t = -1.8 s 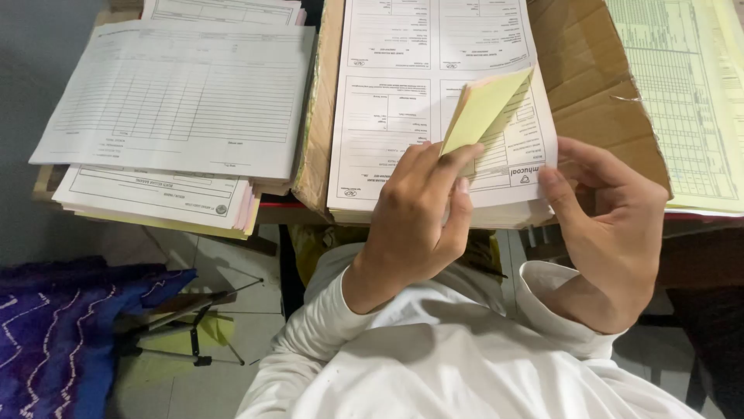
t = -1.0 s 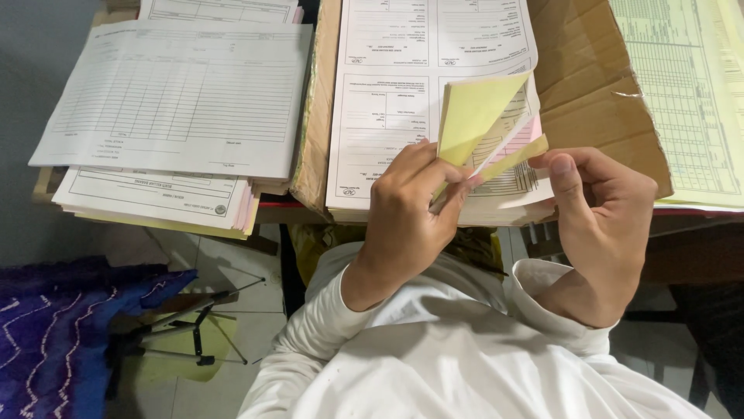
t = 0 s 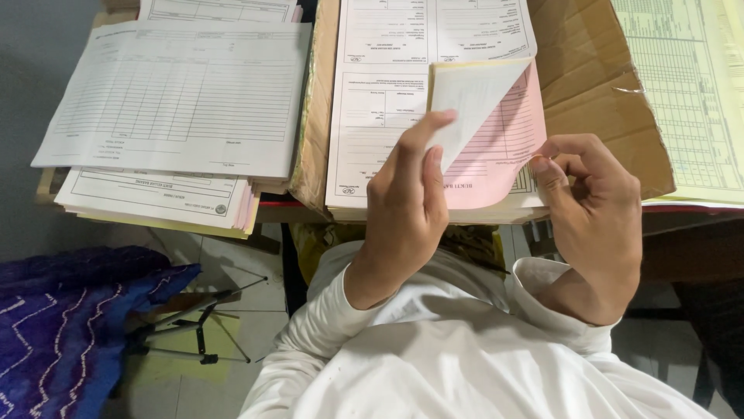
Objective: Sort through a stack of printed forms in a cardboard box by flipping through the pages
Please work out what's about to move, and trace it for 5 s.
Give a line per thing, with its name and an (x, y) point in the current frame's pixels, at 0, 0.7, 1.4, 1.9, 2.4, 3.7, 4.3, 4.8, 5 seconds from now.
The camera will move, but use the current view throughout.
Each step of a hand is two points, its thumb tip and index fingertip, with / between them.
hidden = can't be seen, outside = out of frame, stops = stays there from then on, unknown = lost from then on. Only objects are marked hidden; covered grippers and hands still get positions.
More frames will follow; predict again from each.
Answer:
left hand: (434, 151)/(444, 121) (493, 171)/(487, 163) (483, 187)/(492, 154) (459, 164)/(478, 153) (453, 160)/(447, 124) (459, 148)/(454, 136) (473, 158)/(463, 150) (460, 157)/(460, 148) (439, 159)/(476, 151)
right hand: (538, 159)/(542, 166) (532, 152)/(561, 131) (534, 153)/(548, 156) (532, 158)/(554, 142) (530, 160)/(565, 151) (518, 171)/(548, 113) (518, 138)/(538, 90) (544, 145)/(534, 148) (555, 158)/(524, 147)

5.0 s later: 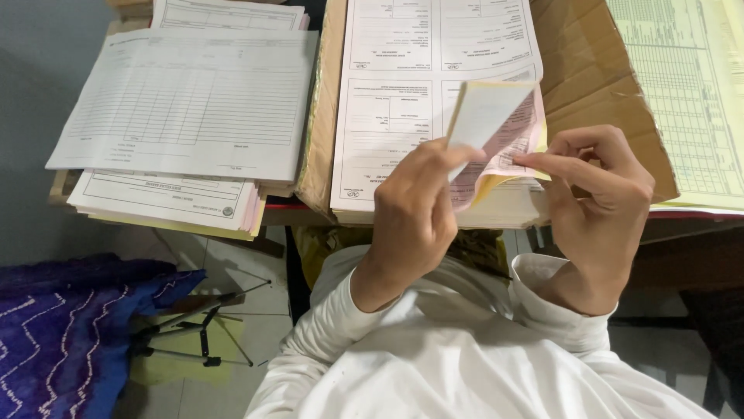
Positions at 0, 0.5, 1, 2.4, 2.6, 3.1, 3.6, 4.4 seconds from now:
left hand: (440, 164)/(476, 156) (453, 161)/(470, 143) (477, 207)/(491, 161) (426, 164)/(455, 131) (413, 155)/(436, 121) (480, 207)/(490, 157) (472, 175)/(477, 164) (432, 154)/(422, 145)
right hand: (555, 163)/(524, 152) (547, 169)/(538, 131) (560, 175)/(535, 159) (535, 176)/(559, 127) (530, 175)/(557, 124) (520, 172)/(554, 126) (530, 170)/(555, 129) (540, 174)/(529, 164)

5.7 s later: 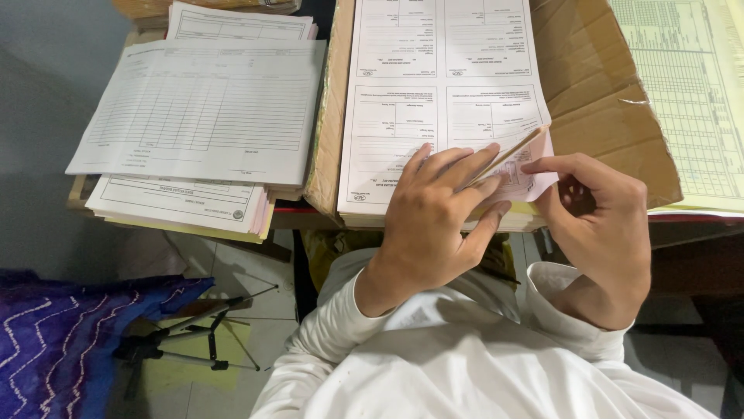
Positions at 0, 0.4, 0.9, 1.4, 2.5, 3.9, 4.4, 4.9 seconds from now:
left hand: (504, 204)/(502, 180) (453, 173)/(480, 155) (450, 184)/(482, 157) (486, 201)/(495, 166) (449, 164)/(465, 128) (454, 190)/(485, 168) (489, 217)/(490, 176) (477, 176)/(457, 191)
right hand: (551, 186)/(528, 175) (537, 175)/(580, 134) (544, 179)/(532, 179) (553, 185)/(549, 152) (519, 184)/(552, 117) (555, 162)/(551, 176) (544, 159)/(554, 189) (543, 162)/(558, 196)

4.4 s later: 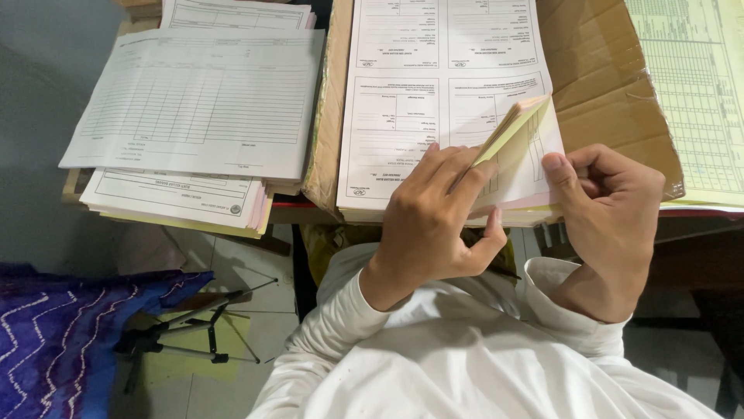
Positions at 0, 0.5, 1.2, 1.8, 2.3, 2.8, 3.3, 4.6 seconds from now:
left hand: (493, 212)/(495, 171) (482, 170)/(461, 185) (468, 187)/(491, 162) (495, 188)/(497, 168) (454, 168)/(474, 160) (454, 167)/(491, 135) (453, 168)/(494, 143) (480, 174)/(475, 173)
right hand: (549, 152)/(559, 184) (549, 156)/(563, 191) (546, 159)/(557, 193) (560, 168)/(558, 161) (533, 194)/(551, 137) (532, 185)/(562, 117) (553, 175)/(557, 192) (550, 162)/(561, 196)

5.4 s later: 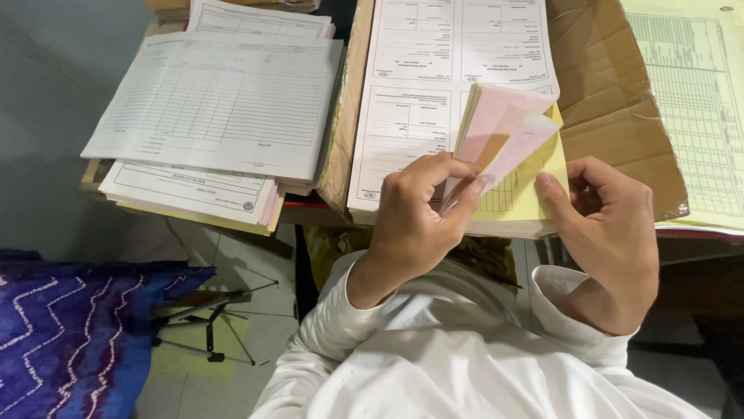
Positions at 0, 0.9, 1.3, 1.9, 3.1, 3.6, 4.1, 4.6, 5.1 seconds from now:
left hand: (485, 181)/(478, 184) (462, 161)/(456, 171) (441, 174)/(475, 144) (489, 200)/(502, 163) (457, 176)/(481, 134) (497, 216)/(504, 155) (461, 175)/(483, 129) (458, 190)/(494, 151) (501, 210)/(510, 166)
right hand: (542, 177)/(555, 199) (557, 198)/(551, 186) (549, 187)/(566, 174) (557, 199)/(539, 195) (550, 204)/(537, 204) (545, 190)/(557, 187) (541, 207)/(559, 162) (545, 190)/(561, 172) (575, 184)/(571, 197)

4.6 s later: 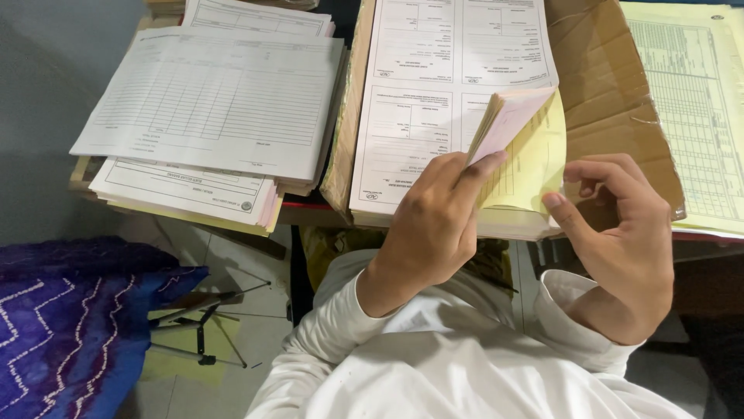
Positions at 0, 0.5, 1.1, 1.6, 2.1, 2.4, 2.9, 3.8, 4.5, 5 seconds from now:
left hand: (462, 192)/(501, 153) (505, 212)/(515, 169) (472, 179)/(495, 131) (466, 191)/(503, 159) (508, 208)/(507, 185) (508, 209)/(504, 188) (487, 184)/(485, 189) (434, 185)/(477, 143) (508, 221)/(507, 178) (484, 194)/(502, 172)
right hand: (547, 193)/(563, 176) (577, 187)/(573, 201) (541, 217)/(563, 158) (562, 198)/(576, 180) (553, 194)/(577, 174) (550, 204)/(576, 175) (546, 211)/(577, 174) (552, 204)/(553, 194) (541, 196)/(565, 184) (537, 201)/(570, 183)

